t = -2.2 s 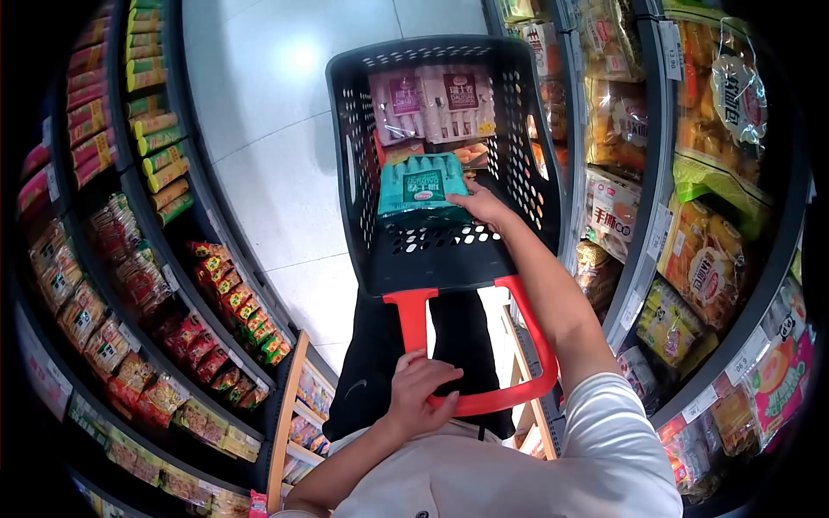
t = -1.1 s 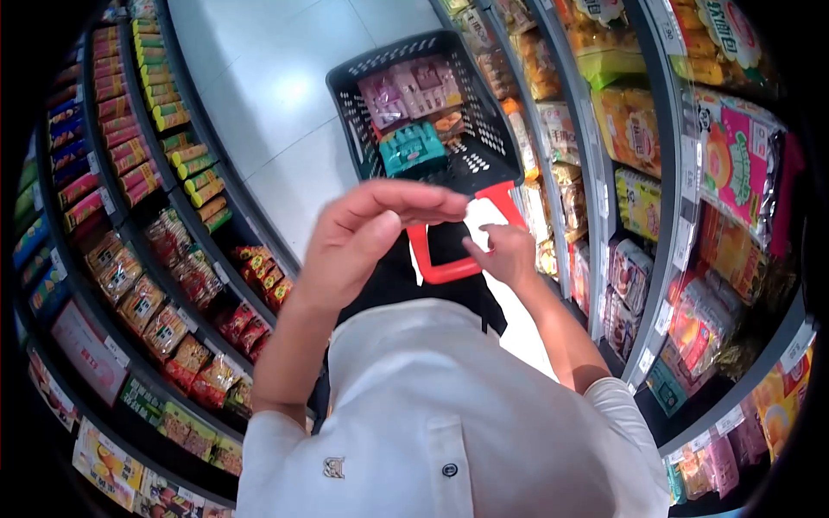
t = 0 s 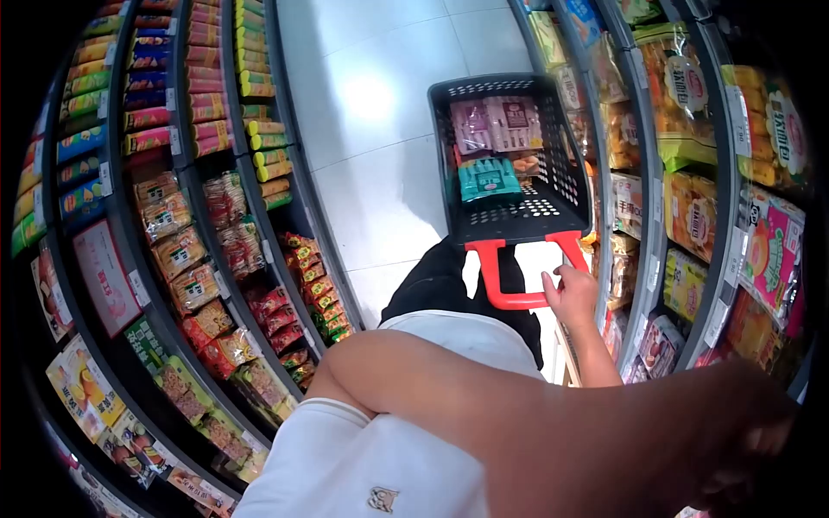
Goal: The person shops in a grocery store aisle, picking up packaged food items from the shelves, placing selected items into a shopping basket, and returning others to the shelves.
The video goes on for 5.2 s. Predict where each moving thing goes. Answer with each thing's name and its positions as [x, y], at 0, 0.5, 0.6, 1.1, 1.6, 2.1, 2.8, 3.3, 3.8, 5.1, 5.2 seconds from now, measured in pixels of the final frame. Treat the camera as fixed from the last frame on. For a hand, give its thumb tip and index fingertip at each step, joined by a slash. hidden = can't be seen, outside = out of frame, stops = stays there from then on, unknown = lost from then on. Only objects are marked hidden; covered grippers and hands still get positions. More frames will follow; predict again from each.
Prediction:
black shopping basket with red handle: [509, 162] [517, 177] [517, 178] [508, 215] [512, 166] [508, 158] [510, 179] [510, 195] stops
pink Swiss roll package: hidden hidden hidden hidden outside outside outside outside outside outside [623, 496]
right hand: [544, 274]/[556, 276] [546, 280]/[558, 282] [546, 274]/[557, 276] [545, 273]/[557, 277] [545, 274]/[556, 278] [555, 276]/[564, 270] [561, 427]/[563, 422] outside unknown

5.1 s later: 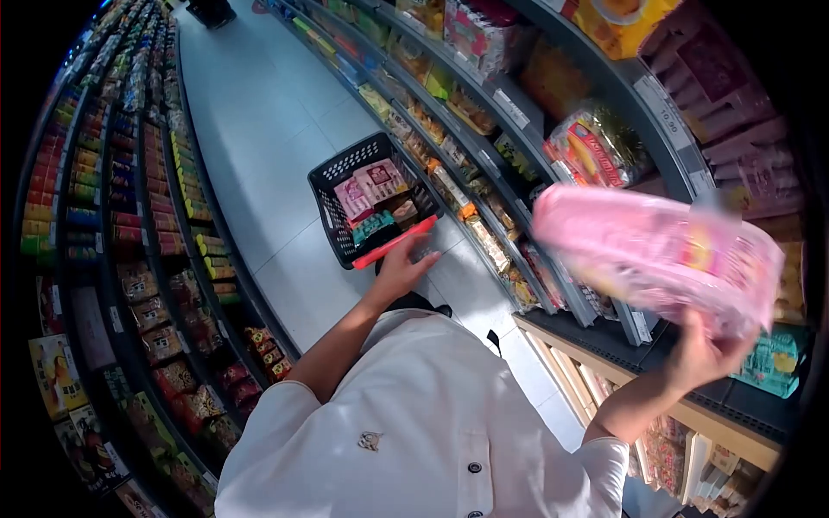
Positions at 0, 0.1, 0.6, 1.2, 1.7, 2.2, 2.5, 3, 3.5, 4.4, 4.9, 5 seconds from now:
pink Swiss roll package: [658, 256] [555, 254] [458, 250] [502, 220] [761, 263] [773, 195] [764, 182] [752, 172] [754, 172] [749, 197] stops
yellow Swiss roll package: [790, 278] [790, 278] [790, 278] [790, 278] [790, 278] [790, 278] [790, 278] [790, 278] [779, 272] [703, 388] [538, 292] [517, 284]
left hand: [436, 253]/[431, 238] [440, 251]/[445, 240] [440, 264]/[440, 247] [487, 245]/[491, 210] [777, 244]/[790, 192] [764, 193]/[761, 151] [748, 163]/[738, 133] [742, 159]/[730, 132] [741, 159]/[727, 118] [713, 388]/[773, 375] [532, 343]/[524, 296] [501, 324]/[494, 283]
right hand: [695, 304]/[747, 294] [581, 283]/[621, 238] [473, 221]/[492, 189] [533, 249]/[547, 220] unknown

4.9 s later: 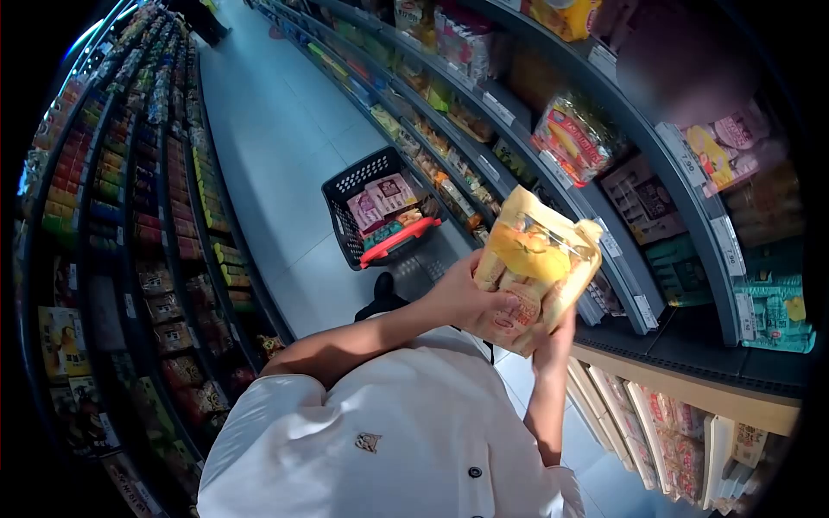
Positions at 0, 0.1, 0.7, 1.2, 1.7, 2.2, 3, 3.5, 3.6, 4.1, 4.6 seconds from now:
black shopping basket with red handle: [378, 210] [378, 210] [346, 172] [361, 172] [366, 169] [360, 168] [368, 182] [360, 182] stops
yellow Swiss roll package: [531, 272] [512, 268] [356, 226] [366, 224] [396, 204] stops
left hand: [517, 302]/[509, 262] [487, 288]/[483, 256] [333, 222]/[331, 224] [350, 204]/[349, 208] [356, 206]/[353, 207] [370, 228]/[375, 224] [197, 51]/[215, 39] [145, 98]/[162, 68] [139, 114]/[154, 80] [147, 124]/[160, 86] [181, 72]/[199, 31]
right hand: [528, 311]/[557, 275] [485, 320]/[505, 284] [390, 215]/[403, 203] [383, 210]/[390, 210] [388, 207]/[393, 208] stops

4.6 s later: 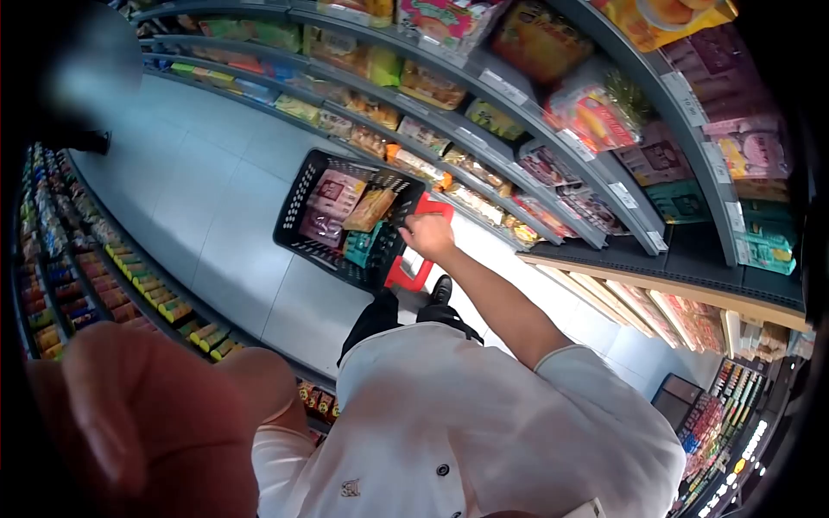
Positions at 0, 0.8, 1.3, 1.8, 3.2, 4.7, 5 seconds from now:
black shopping basket with red handle: [350, 220] [351, 215] [361, 208] [364, 204] [335, 206] [324, 200] [318, 198]
right hand: [403, 231]/[413, 230] [402, 231]/[412, 229] [399, 226]/[409, 227] [392, 224]/[402, 227] [388, 221]/[401, 221] [373, 209]/[384, 207] [361, 208]/[372, 205]

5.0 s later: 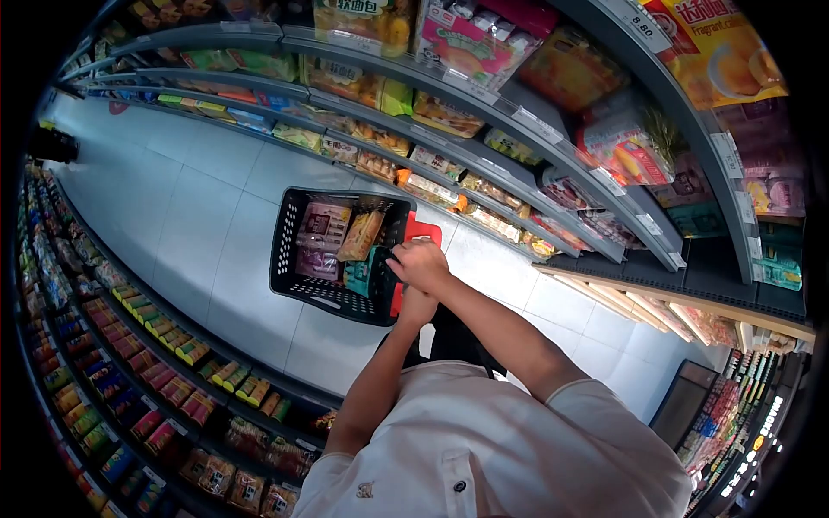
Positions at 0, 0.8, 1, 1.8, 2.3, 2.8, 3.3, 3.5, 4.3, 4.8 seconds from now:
black shopping basket with red handle: [342, 254] [326, 223] [322, 221] [325, 224] [317, 237] [304, 238] [284, 227] [273, 219] [212, 221] [185, 221]
left hand: [439, 281]/[438, 270] [393, 272]/[382, 269] [388, 270]/[381, 265] [389, 269]/[382, 270] [387, 270]/[379, 272] [371, 268]/[363, 267] [346, 266]/[339, 265] [331, 261]/[325, 262] [273, 240]/[264, 247] [242, 235]/[235, 243]
right hand: [391, 263]/[402, 258] [413, 199]/[415, 194] [459, 171]/[462, 175] [472, 132]/[475, 135] [472, 128]/[473, 125] [476, 139]/[475, 137] [473, 140]/[477, 135] [475, 152]/[478, 150] [239, 225]/[258, 219] [218, 217]/[233, 214]

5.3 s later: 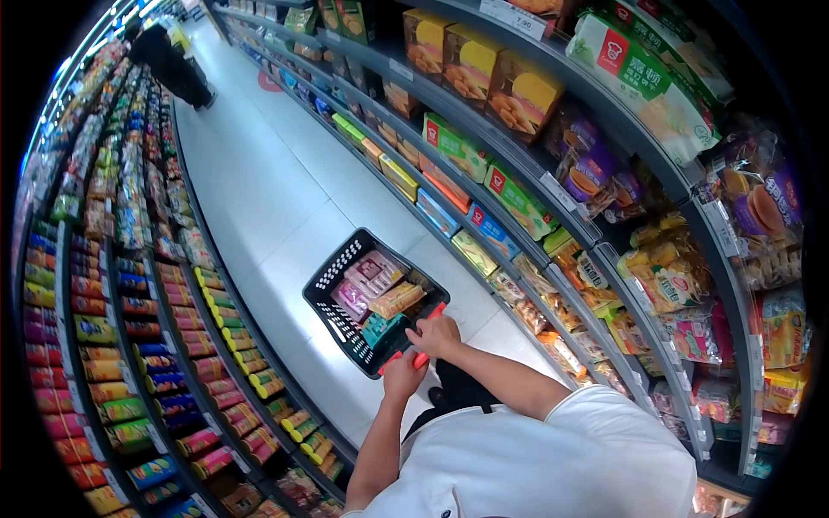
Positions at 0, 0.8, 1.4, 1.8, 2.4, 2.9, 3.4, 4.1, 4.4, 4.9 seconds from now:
black shopping basket with red handle: [376, 300] [370, 250] [357, 236] [350, 233] [359, 244] [374, 255] [364, 264] [357, 264] [359, 280] [382, 325]
left hand: [428, 360]/[417, 361] [383, 338]/[373, 329] [372, 315]/[361, 309] [360, 308]/[349, 306] [351, 313]/[345, 308] [350, 313]/[339, 314] [366, 314]/[355, 311] [378, 309]/[371, 308] [379, 311]/[375, 305] [388, 338]/[380, 328]
right hand: [407, 331]/[425, 335] [371, 320]/[389, 320] [359, 301]/[376, 299] [351, 290]/[367, 291] [393, 308]/[404, 300] [506, 407]/[507, 412] [498, 396]/[497, 399] [458, 426]/[463, 426] [443, 457]/[446, 459] [457, 498]/[456, 498]

